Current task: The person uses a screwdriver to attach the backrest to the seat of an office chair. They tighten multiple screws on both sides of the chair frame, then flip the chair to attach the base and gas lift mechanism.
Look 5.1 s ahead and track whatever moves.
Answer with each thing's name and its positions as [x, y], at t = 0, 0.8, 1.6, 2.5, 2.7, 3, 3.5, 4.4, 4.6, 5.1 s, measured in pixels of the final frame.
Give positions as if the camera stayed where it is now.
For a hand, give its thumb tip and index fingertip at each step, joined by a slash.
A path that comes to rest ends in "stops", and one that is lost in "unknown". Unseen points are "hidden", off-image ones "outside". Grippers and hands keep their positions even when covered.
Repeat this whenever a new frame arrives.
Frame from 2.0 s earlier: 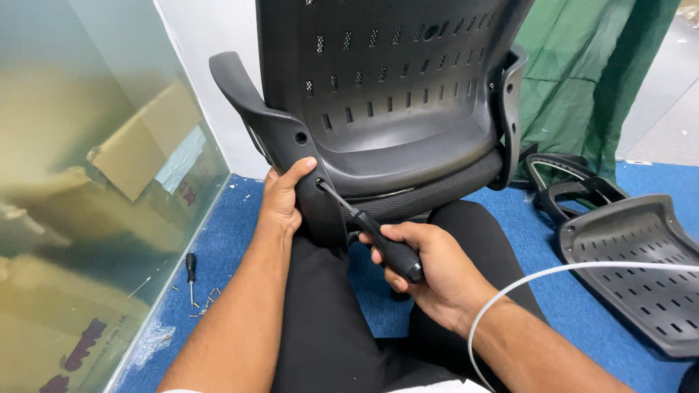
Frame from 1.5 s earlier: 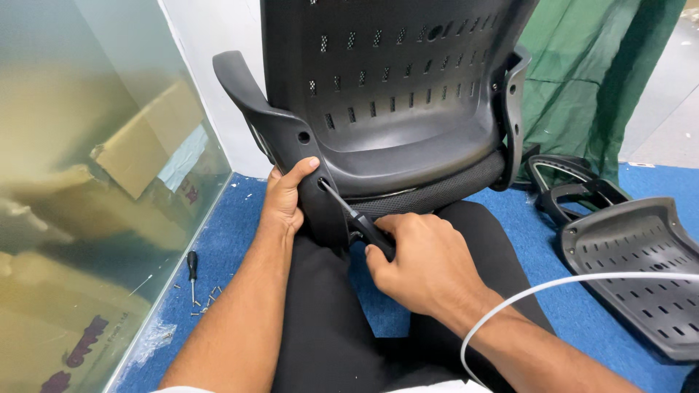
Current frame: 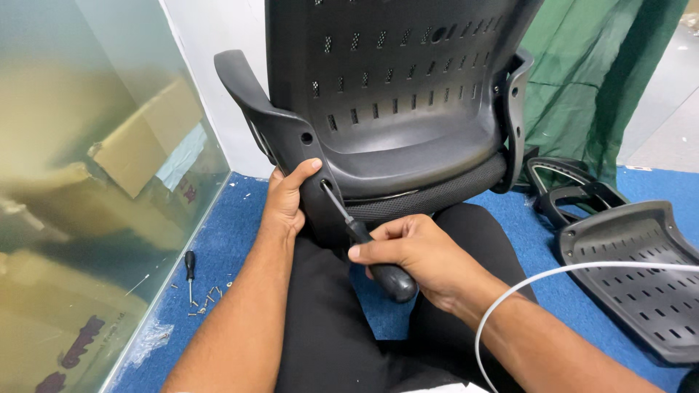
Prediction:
large black-handled screwdriver: [367, 241] [371, 239] [374, 239] [374, 243] [381, 234] [379, 233] [380, 234] [382, 236] [383, 233] [379, 229]
right hand: [353, 250]/[359, 259] [375, 227]/[350, 244] [379, 220]/[348, 245] [378, 232]/[356, 244] [385, 222]/[362, 233] [373, 234]/[376, 241] [385, 219]/[366, 229] [382, 221]/[365, 230] [380, 217]/[365, 229] [381, 242]/[388, 228]

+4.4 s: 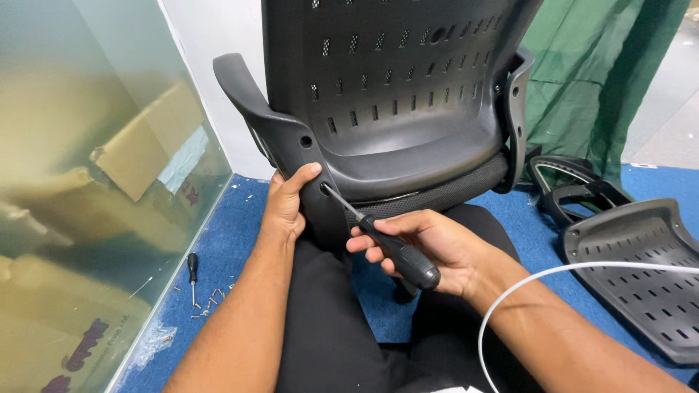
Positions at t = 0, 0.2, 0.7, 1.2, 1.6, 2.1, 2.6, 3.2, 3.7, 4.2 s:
right hand: [381, 223]/[365, 232] [380, 219]/[365, 231] [381, 244]/[387, 230] [372, 232]/[360, 240] [380, 246]/[389, 224] [375, 230]/[365, 241] [363, 243]/[366, 252] [372, 249]/[376, 236] [358, 248]/[368, 265] [376, 212]/[366, 234]

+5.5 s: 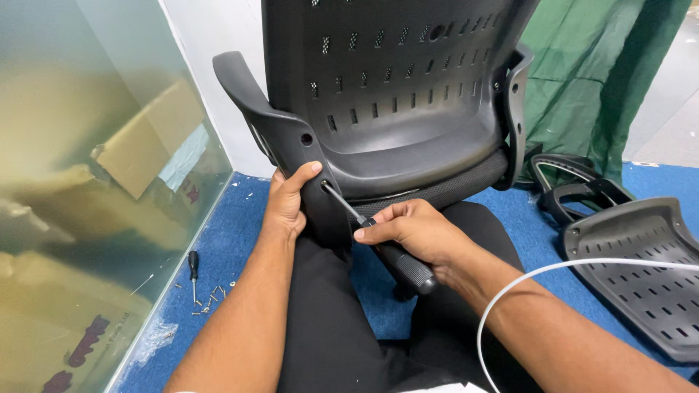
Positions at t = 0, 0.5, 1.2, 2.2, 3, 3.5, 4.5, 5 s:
large black-handled screwdriver: [379, 239] [379, 237] [382, 230] [379, 237] [381, 237] [376, 246] [374, 247] [367, 257]
right hand: [362, 234]/[372, 234] [373, 215]/[358, 234] [374, 203]/[357, 226] [382, 216]/[350, 233] [379, 212]/[354, 232] [366, 239]/[369, 234] [372, 233]/[356, 244] [359, 251]/[356, 248]

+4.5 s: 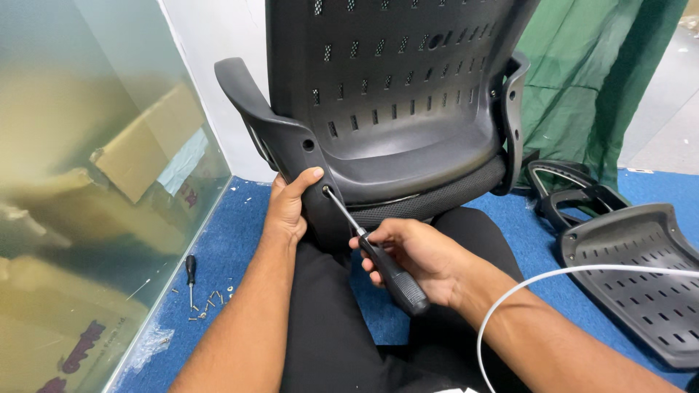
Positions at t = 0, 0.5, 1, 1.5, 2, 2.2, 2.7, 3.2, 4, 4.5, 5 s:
large black-handled screwdriver: [374, 251] [366, 261] [374, 252] [372, 251] [376, 251] [378, 251] [388, 256] [392, 237] [349, 188] [364, 193] [365, 196]
left hand: [318, 172]/[312, 157] [319, 173]/[313, 158] [319, 171]/[315, 159] [320, 169]/[317, 161] [317, 172]/[325, 181] [317, 172]/[324, 179] [315, 171]/[316, 183] [319, 181]/[315, 179] [320, 194]/[321, 179] [316, 189]/[318, 177] [314, 192]/[318, 171]
right hand: [371, 237]/[355, 248] [358, 255]/[356, 251] [350, 248]/[346, 244] [363, 232]/[348, 242] [360, 238]/[353, 245] [361, 238]/[357, 247] [375, 247]/[367, 254] [371, 227]/[367, 234] [331, 200]/[331, 187] [340, 203]/[342, 186] [337, 205]/[338, 184]

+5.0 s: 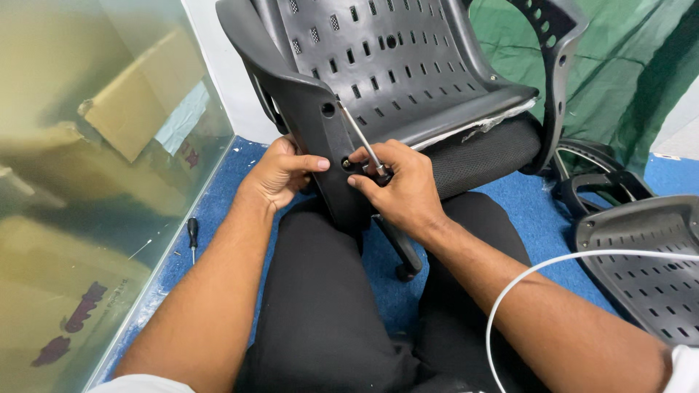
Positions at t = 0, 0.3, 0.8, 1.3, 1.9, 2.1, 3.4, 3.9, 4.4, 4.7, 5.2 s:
large black-handled screwdriver: [383, 175] [384, 172] [387, 103] [413, 132] [385, 175] [386, 175] [384, 188] [356, 194] [210, 259] [193, 265] [202, 252]
black perforated chair backrest: [390, 57] [390, 57] [365, 46] [373, 46] stops
left hand: [326, 165]/[331, 142] [326, 166]/[335, 141] [331, 169]/[336, 140] [330, 166]/[334, 145] [345, 173]/[328, 150] [349, 171]/[342, 157] [210, 305]/[206, 304] [203, 299]/[198, 303] [191, 305]/[189, 307] [193, 306]/[190, 308] [193, 280]/[190, 281]
right hand: [352, 182]/[354, 158] [353, 181]/[358, 148] [362, 101]/[364, 94] [378, 135]/[376, 123] [368, 182]/[340, 158] [371, 182]/[340, 154] [387, 197]/[377, 187] [358, 202]/[360, 186] [212, 254]/[201, 263] [189, 252]/[175, 265] [190, 246]/[184, 253]

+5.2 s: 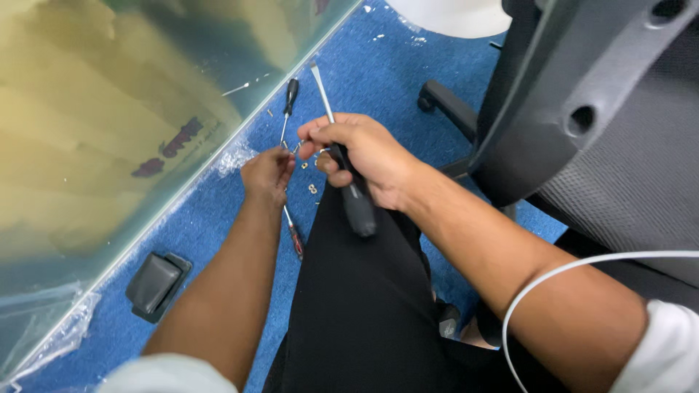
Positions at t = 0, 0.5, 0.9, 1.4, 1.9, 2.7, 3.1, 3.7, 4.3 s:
large black-handled screwdriver: [341, 155] outside outside outside stops
left hand: [285, 152]/[282, 151] [531, 67]/[533, 59] outside/[694, 3] outside outside unknown
right hand: [315, 130]/[303, 134] outside/[625, 89] [682, 106]/[675, 59] outside outside unknown

